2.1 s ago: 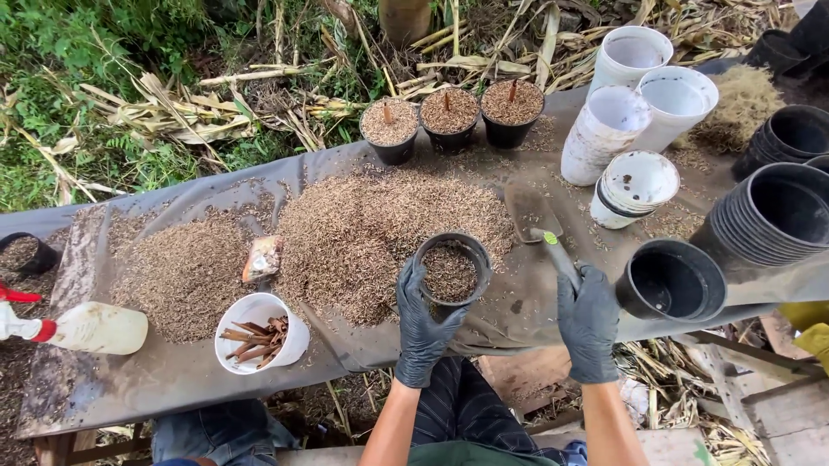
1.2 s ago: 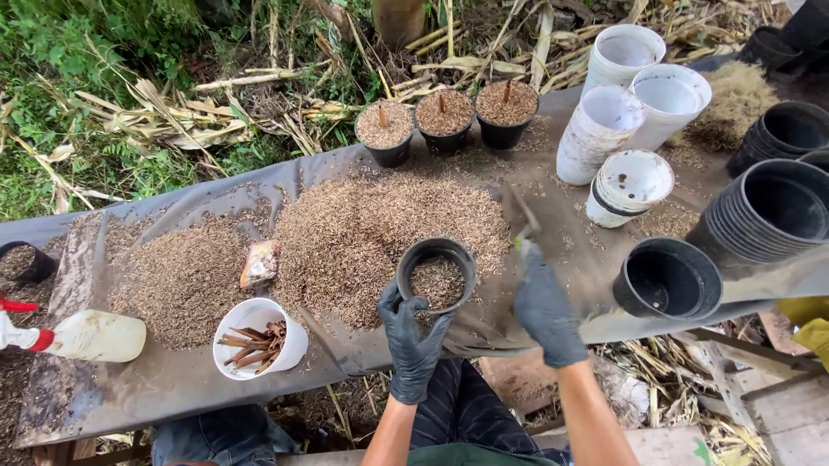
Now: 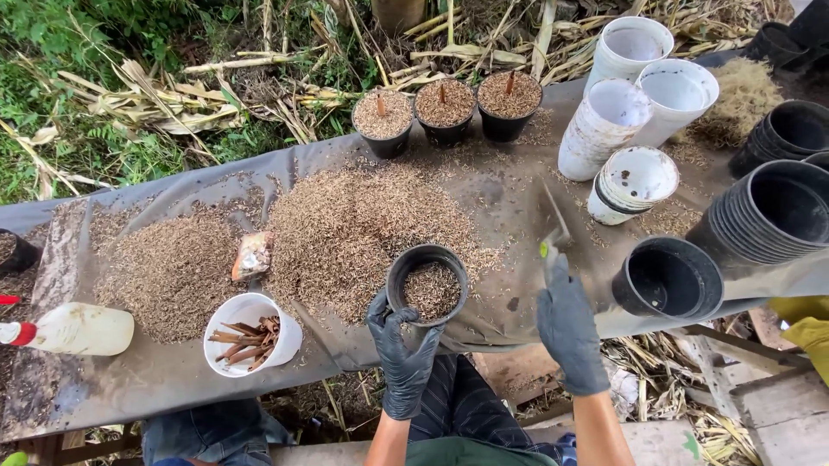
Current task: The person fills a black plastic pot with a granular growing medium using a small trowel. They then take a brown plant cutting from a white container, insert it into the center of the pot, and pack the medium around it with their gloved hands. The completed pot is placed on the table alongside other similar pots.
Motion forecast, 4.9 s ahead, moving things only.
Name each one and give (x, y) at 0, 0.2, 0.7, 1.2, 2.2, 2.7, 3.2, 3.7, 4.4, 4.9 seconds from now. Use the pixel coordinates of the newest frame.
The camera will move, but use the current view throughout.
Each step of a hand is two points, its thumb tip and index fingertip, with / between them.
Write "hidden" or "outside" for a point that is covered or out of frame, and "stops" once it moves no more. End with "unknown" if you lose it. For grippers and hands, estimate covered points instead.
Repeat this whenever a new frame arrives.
black plastic pot: (427, 286) (425, 287) (403, 292) (410, 293) (435, 282) (445, 251) (448, 241) (385, 234) (394, 251) (419, 234)
small trowel with gray and green handle: (547, 247) (502, 264) (513, 250) (441, 232) (515, 227) (498, 233) (531, 193) (550, 267) (496, 268) (536, 220)
left hand: (437, 320)/(416, 314) (433, 319)/(415, 317) (416, 326)/(395, 326) (422, 328)/(399, 324) (463, 305)/(386, 263) (475, 277)/(394, 237) (471, 272)/(399, 233) (419, 259)/(341, 228) (420, 274)/(355, 239) (444, 259)/(384, 225)
right hand: (543, 287)/(555, 251) (509, 303)/(503, 281) (519, 291)/(528, 259) (448, 258)/(447, 241) (545, 252)/(549, 237) (509, 244)/(544, 241) (560, 196)/(603, 207) (598, 296)/(574, 271) (524, 293)/(527, 288) (569, 258)/(582, 243)

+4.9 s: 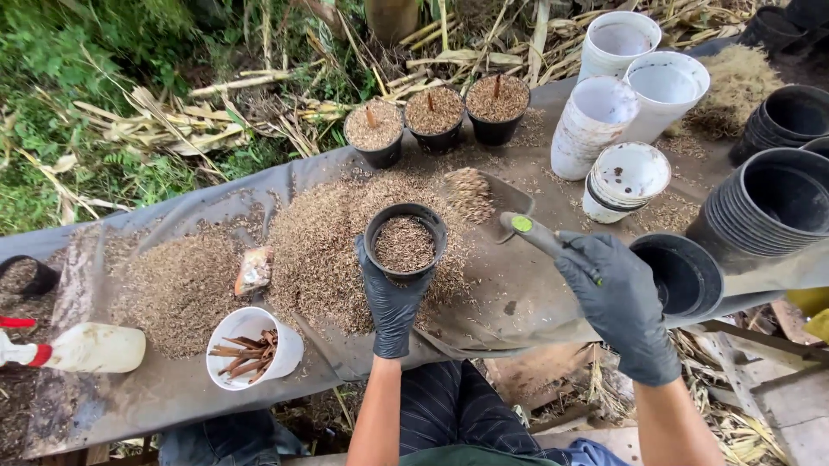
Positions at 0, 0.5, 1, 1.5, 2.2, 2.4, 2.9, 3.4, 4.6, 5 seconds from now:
black plastic pot: (405, 242) (385, 237) (375, 245) (360, 256) (391, 249) (388, 248) (375, 255) (383, 272) (391, 235) (376, 250)
small trowel with gray and green handle: (519, 223) (480, 208) (513, 233) (475, 248) (460, 240) (473, 229) (500, 213) (455, 227) (472, 224) (507, 229)
left hand: (432, 266)/(370, 235) (420, 258)/(348, 225) (424, 264)/(357, 229) (407, 275)/(335, 247) (427, 265)/(352, 233) (419, 272)/(348, 242) (407, 278)/(335, 250) (413, 295)/(345, 265) (422, 255)/(353, 228) (409, 267)/(339, 247)
right hand: (554, 260)/(567, 244) (527, 240)/(516, 220) (540, 256)/(541, 246) (504, 273)/(510, 265) (516, 261)/(498, 249) (535, 264)/(520, 248) (525, 235)/(527, 227) (485, 247)/(491, 238) (521, 251)/(514, 239) (532, 257)/(533, 248)

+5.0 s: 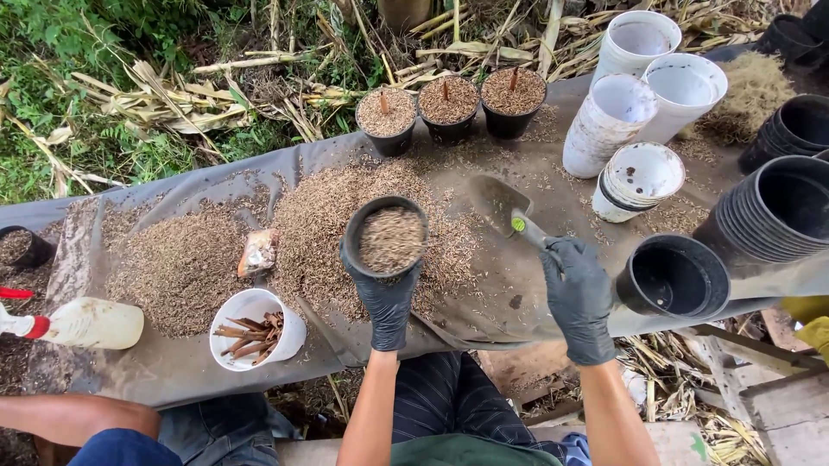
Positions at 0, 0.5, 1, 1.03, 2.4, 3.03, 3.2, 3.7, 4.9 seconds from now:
black plastic pot: (387, 238) (386, 248) (373, 245) (372, 247) (416, 240) (367, 249) (381, 247) (378, 247) (480, 274)
small trowel with gray and green handle: (518, 224) (470, 248) (461, 242) (463, 242) (509, 218) (506, 253) (500, 256) (494, 262) (509, 212)
left hand: (420, 257)/(351, 233) (429, 266)/(353, 243) (427, 261)/(357, 238) (427, 263)/(355, 239) (439, 267)/(374, 229) (400, 275)/(343, 235) (396, 266)/(357, 235) (404, 275)/(348, 237) (496, 311)/(438, 252)
right hand: (542, 253)/(544, 244) (493, 275)/(500, 266) (486, 264)/(496, 259) (489, 262)/(497, 258) (559, 257)/(557, 244) (540, 279)/(544, 271) (531, 281)/(535, 273) (527, 295)/(532, 280) (530, 245)/(534, 232)

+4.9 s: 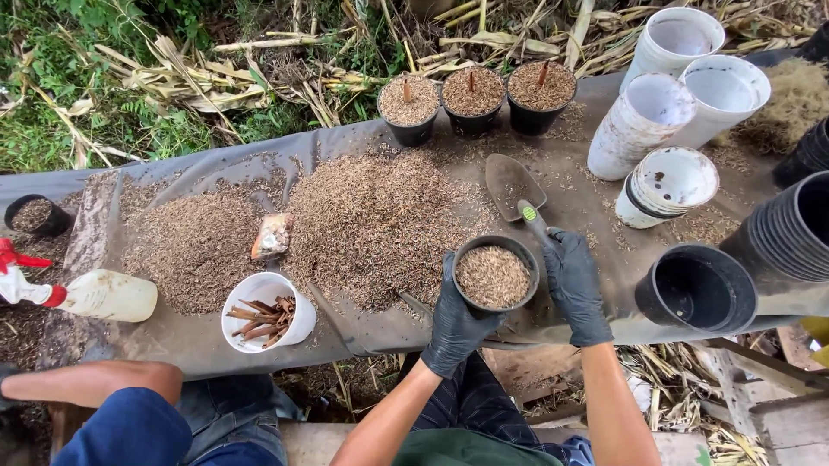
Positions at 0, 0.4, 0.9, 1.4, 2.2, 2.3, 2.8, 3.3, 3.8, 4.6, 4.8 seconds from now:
black plastic pot: (495, 274) (474, 238) stops
brown plant cutting: hidden hidden hidden hidden hidden (271, 286) (449, 241) (478, 230) (469, 226) stops
left hand: (509, 313)/(454, 250) (471, 282)/(432, 239) (267, 315)/(269, 314) (253, 310)/(242, 299) (253, 268)/(255, 254) (245, 263)/(239, 252) (437, 231)/(443, 224) (469, 219)/(474, 212) (475, 223)/(476, 207) (476, 228)/(478, 217) (477, 228)/(478, 220)
right hand: (547, 248)/(552, 235) (543, 247)/(549, 235) (547, 241)/(549, 249) (551, 244)/(551, 253) (553, 241)/(555, 260) (549, 240)/(555, 264) (542, 250)/(550, 237) stops

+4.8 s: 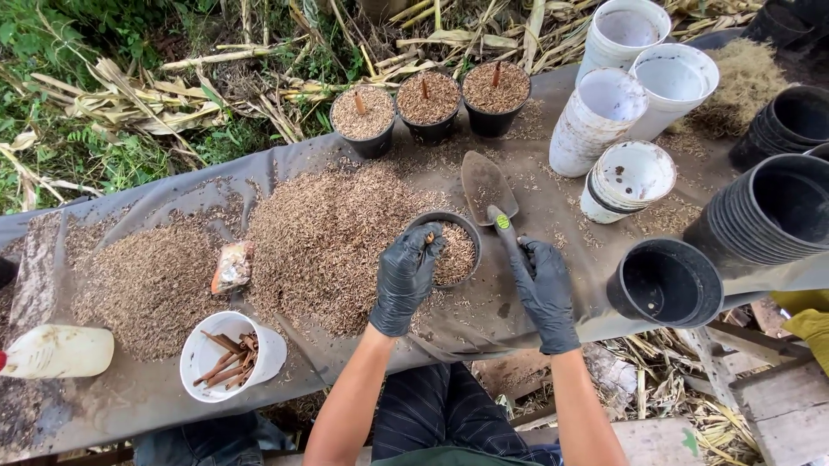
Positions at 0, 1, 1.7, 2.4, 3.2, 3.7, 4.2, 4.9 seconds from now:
left hand: (442, 243)/(441, 235) (452, 246)/(446, 240) (454, 249)/(453, 246) (449, 250)/(443, 250) (448, 259)/(443, 255) (446, 251)/(440, 247) (448, 255)/(447, 248) (449, 236)/(441, 231)

